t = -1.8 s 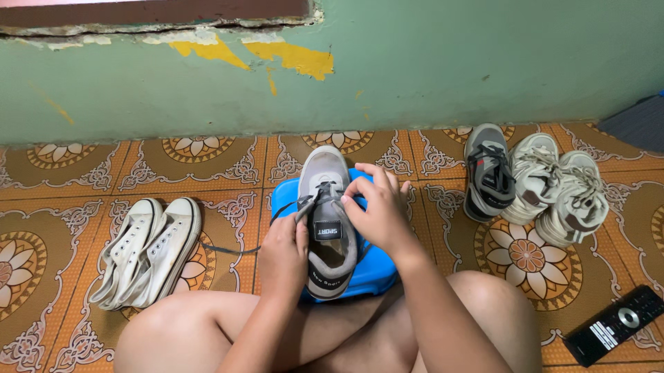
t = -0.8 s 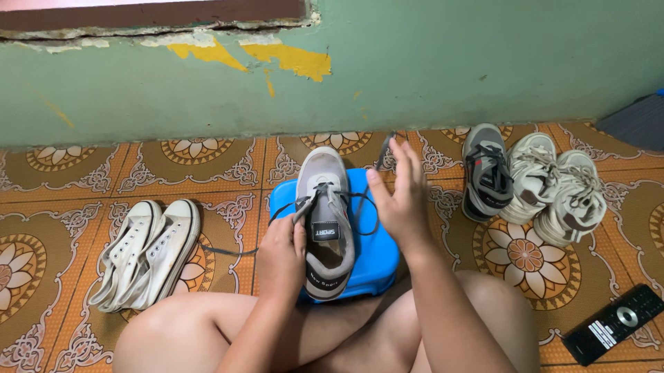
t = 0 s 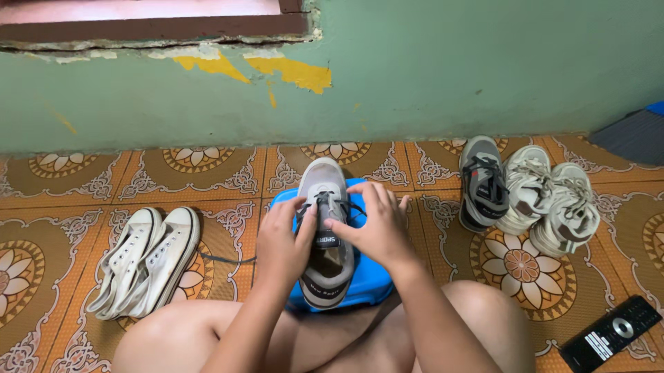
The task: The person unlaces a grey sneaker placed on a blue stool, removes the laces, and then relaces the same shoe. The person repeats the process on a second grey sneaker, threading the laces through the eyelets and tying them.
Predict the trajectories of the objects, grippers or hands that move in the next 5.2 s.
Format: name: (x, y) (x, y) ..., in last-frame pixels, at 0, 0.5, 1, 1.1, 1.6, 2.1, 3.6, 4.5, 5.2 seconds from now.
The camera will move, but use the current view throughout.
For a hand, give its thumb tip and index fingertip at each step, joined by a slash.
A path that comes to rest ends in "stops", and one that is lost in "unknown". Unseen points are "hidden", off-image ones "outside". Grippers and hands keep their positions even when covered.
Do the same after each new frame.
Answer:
left hand: (312, 212)/(303, 201) (323, 209)/(318, 198) (319, 198)/(314, 195) (317, 197)/(312, 195) (315, 198)/(308, 191) (326, 206)/(317, 200) (321, 195)/(311, 198) (302, 190)/(297, 196) (291, 191)/(284, 193)
right hand: (329, 225)/(352, 192) (342, 222)/(353, 219) stops

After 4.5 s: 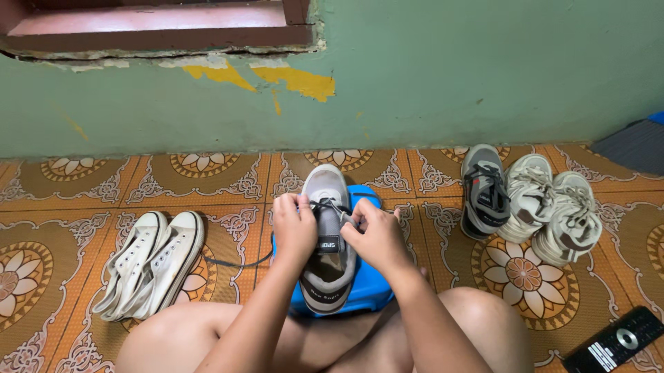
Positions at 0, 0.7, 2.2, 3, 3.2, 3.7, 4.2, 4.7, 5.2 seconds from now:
dark grey shoelace: (324, 204) (313, 204) (315, 199) (319, 200) (318, 200) (316, 198) (320, 199) (319, 199) (310, 200)
left hand: (303, 195)/(299, 201) (292, 196)/(286, 198) (296, 199)/(292, 202) (306, 207)/(302, 202) (307, 207)/(303, 205) (298, 201)/(295, 204) (305, 204)/(305, 198) (304, 204)/(301, 205) (283, 196)/(280, 199)

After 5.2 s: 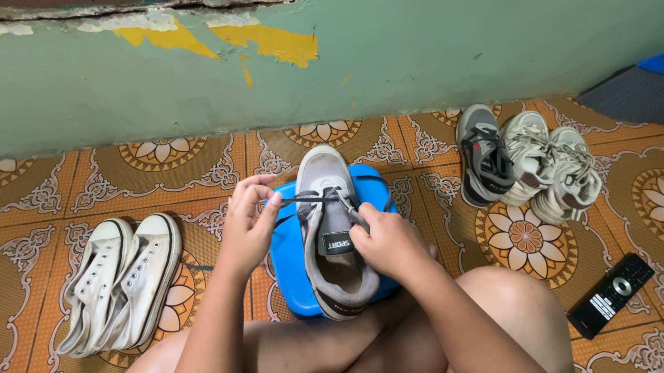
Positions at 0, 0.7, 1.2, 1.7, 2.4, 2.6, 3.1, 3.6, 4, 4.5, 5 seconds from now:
left hand: (278, 198)/(274, 202) (301, 202)/(292, 183) (313, 207)/(305, 205) (291, 199)/(286, 199) (303, 205)/(298, 194) (306, 209)/(302, 201) (308, 209)/(303, 205) (303, 209)/(299, 206) (293, 204)/(287, 200) (282, 199)/(274, 195) (264, 194)/(258, 192)
right hand: (357, 227)/(366, 224) (356, 226)/(367, 223) (357, 227)/(366, 222) (358, 226)/(367, 223) (355, 228)/(364, 195) (354, 228)/(362, 189) (353, 229)/(360, 195) stops

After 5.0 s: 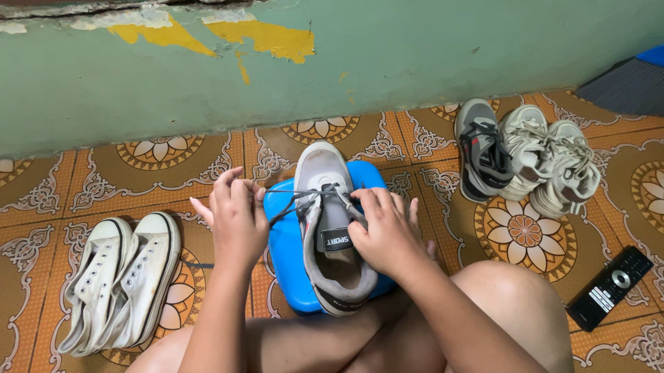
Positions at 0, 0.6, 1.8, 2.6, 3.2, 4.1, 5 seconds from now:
dark grey shoelace: (301, 194) (316, 193) (310, 193) (298, 192) (291, 193) (262, 199) (304, 202)
left hand: (260, 192)/(255, 191) (304, 203)/(303, 181) (283, 198)/(288, 186) (259, 189)/(261, 181) (242, 185)/(243, 177) (205, 181)/(205, 172) (321, 221)/(294, 209)
right hand: (355, 224)/(357, 196) (356, 224)/(358, 197) (355, 225)/(356, 197) (355, 225)/(356, 198) (355, 226)/(355, 198) (356, 225)/(356, 198) (338, 196)/(330, 184)

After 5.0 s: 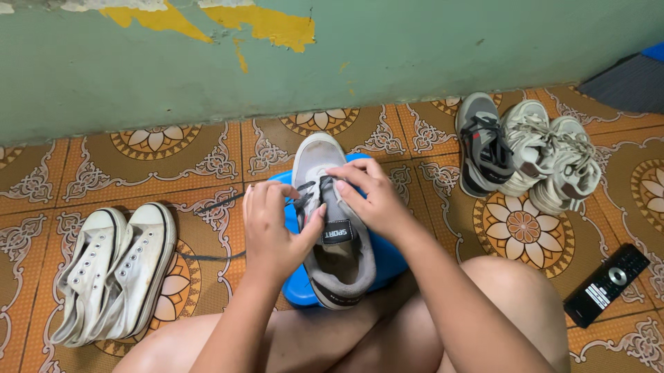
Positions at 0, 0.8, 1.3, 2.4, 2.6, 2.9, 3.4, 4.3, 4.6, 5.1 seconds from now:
dark grey shoelace: (303, 191) (310, 191) (313, 192) (322, 189) (325, 188) (327, 188) (335, 187) (326, 192) stops
left hand: (320, 210)/(293, 198) (312, 213)/(304, 216) stops
right hand: (338, 186)/(330, 173) (337, 197)/(335, 188) (338, 188)/(342, 177) (361, 168)/(362, 165) (360, 168)/(362, 164) (376, 162)/(375, 159) (395, 152)/(395, 151) (345, 196)/(348, 193) (349, 191)/(353, 188) (351, 189)/(354, 186)

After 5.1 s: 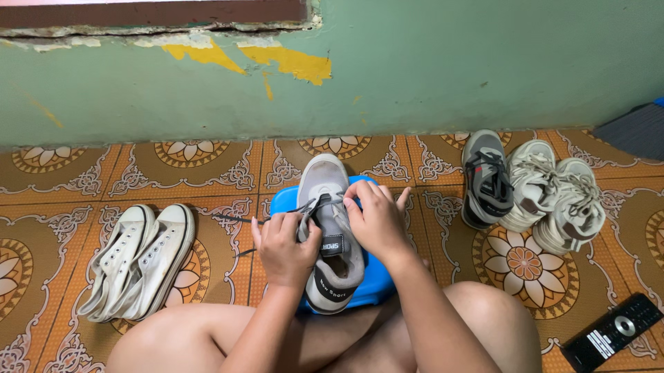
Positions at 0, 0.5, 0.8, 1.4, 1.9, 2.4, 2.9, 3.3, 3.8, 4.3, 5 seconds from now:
right hand: (346, 201)/(350, 199) (355, 193)/(360, 192) (334, 206)/(344, 188) (344, 202)/(347, 204) (356, 193)/(359, 195) (357, 189)/(359, 187) (339, 205)/(344, 201) (349, 199)/(352, 196) (360, 187)/(363, 178) (336, 206)/(341, 201) (348, 200)/(352, 199)

